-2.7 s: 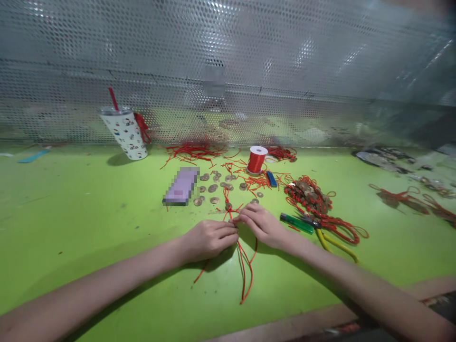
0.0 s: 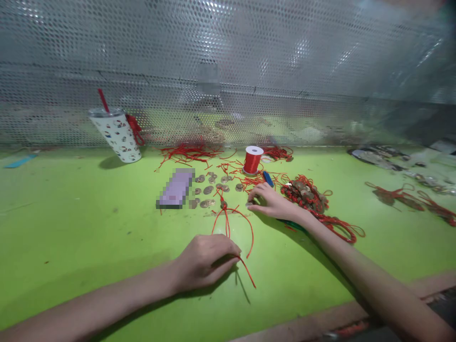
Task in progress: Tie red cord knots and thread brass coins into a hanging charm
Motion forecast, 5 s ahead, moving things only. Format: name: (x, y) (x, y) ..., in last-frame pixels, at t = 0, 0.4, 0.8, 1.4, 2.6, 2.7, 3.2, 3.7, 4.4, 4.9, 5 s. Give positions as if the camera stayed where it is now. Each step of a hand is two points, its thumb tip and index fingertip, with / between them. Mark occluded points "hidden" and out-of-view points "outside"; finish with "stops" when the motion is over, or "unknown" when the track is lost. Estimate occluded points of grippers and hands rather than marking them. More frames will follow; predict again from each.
brass coin: (250, 203) (249, 204) (234, 214) (228, 228) (229, 235) (228, 235) (229, 234) hidden hidden hidden hidden
brass coin: hidden hidden hidden hidden hidden hidden hidden (204, 204) (205, 199) (230, 218) (231, 220)
left hand: (237, 260)/(242, 261) (235, 247)/(238, 247) (228, 228)/(227, 232) (228, 227)/(226, 231) (229, 235)/(229, 237) (228, 234)/(228, 235) (230, 235)/(230, 236) (233, 237)/(233, 240) (232, 237)/(232, 239) (230, 229)/(229, 232) (230, 229)/(229, 231)
right hand: (248, 207)/(250, 204) (248, 207)/(250, 206) (234, 214)/(235, 212) (226, 237)/(224, 240) (226, 244)/(226, 247) (228, 245)/(226, 244) (230, 235)/(226, 239) (243, 195)/(242, 195) (205, 195)/(207, 195) (230, 212)/(231, 220) (232, 215)/(233, 222)

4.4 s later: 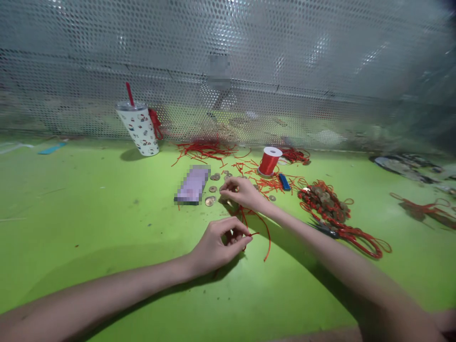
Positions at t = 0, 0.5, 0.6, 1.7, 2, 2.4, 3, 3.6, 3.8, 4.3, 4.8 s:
brass coin: (223, 197) (253, 219) (254, 221) (252, 226) (257, 225) (257, 226) (262, 215) (265, 217) (265, 217) (256, 217) (253, 216)
left hand: (251, 237)/(250, 240) (249, 230)/(248, 232) (249, 230)/(248, 231) (249, 232)/(249, 229) (249, 232)/(250, 230) (251, 235)/(251, 235) (246, 225)/(243, 229) (250, 228)/(249, 230) (250, 229)/(248, 233) (247, 226)/(247, 230) (244, 222)/(244, 225)
right hand: (221, 192)/(223, 193) (250, 213)/(249, 220) (252, 216)/(251, 223) (248, 223)/(248, 226) (253, 216)/(253, 222) (251, 218)/(251, 225) (261, 210)/(257, 217) (262, 212)/(259, 219) (262, 213)/(258, 220) (253, 215)/(249, 213) (251, 217)/(248, 209)

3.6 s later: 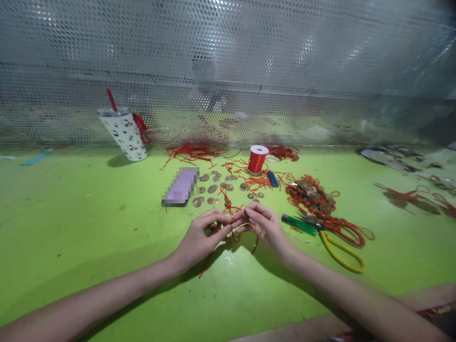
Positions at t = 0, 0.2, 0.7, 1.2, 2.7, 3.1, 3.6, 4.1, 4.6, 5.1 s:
brass coin: (244, 214) (243, 214) (237, 215) (235, 214) (228, 222) (229, 223) (229, 225) (232, 228) hidden hidden
left hand: (235, 226)/(235, 229) (235, 227)/(235, 231) (232, 224)/(233, 229) (230, 221)/(231, 224) (230, 225)/(232, 230) (233, 227)/(234, 230) (235, 229)/(236, 222) (230, 233)/(235, 232) (227, 219)/(236, 213) (227, 218)/(235, 213)
right hand: (245, 209)/(243, 217) (245, 210)/(242, 218) (237, 213)/(235, 212) (235, 216)/(235, 208) (228, 227)/(225, 216) (230, 224)/(229, 222) (230, 222)/(230, 224) (246, 224)/(242, 223) (227, 259)/(222, 267) (217, 306)/(212, 308)

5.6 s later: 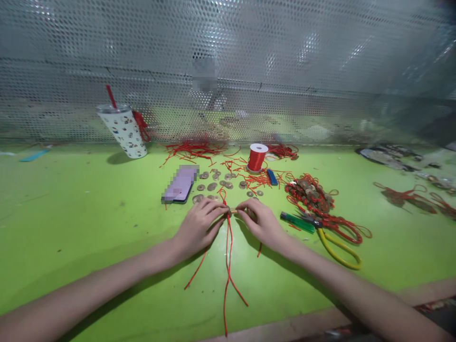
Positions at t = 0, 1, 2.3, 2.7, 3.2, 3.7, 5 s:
left hand: (223, 218)/(231, 211) (228, 235)/(232, 230) (212, 267)/(210, 274) (243, 267)/(242, 271) (271, 266)/(271, 262) (236, 227)/(241, 229) (231, 218)/(233, 219)
right hand: (239, 212)/(237, 214) (233, 226)/(232, 230) (241, 258)/(249, 252) (253, 226)/(254, 233) (252, 211)/(249, 212) (247, 211)/(245, 209) (241, 230)/(243, 232)

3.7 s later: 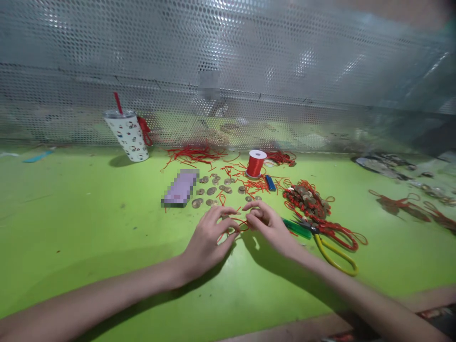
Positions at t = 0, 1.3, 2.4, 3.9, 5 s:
left hand: (235, 231)/(239, 233) (230, 222)/(231, 223) (236, 229)/(236, 233) (235, 234)/(238, 236) (247, 271)/(249, 265)
right hand: (246, 215)/(244, 213) (240, 234)/(241, 236) (241, 236)/(239, 236) (243, 229)/(241, 232) (237, 199)/(238, 206)

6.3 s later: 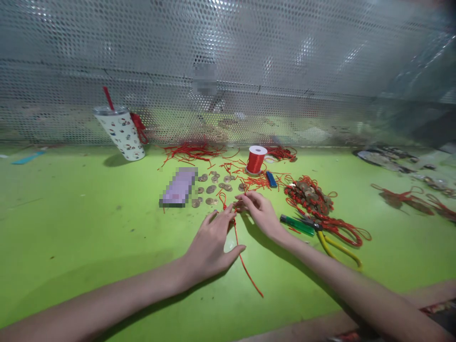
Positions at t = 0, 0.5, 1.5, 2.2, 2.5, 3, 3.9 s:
left hand: (242, 244)/(241, 216) (238, 235)/(238, 222) (215, 229)/(215, 231) (216, 233)/(216, 235) (217, 233)/(218, 232) (224, 242)/(223, 230) (226, 231)/(226, 234)
right hand: (241, 195)/(239, 201) (244, 196)/(246, 186) (208, 267)/(203, 259) (225, 259)/(232, 255) (224, 256)/(227, 254) (234, 238)/(231, 237) (231, 239)/(227, 240)

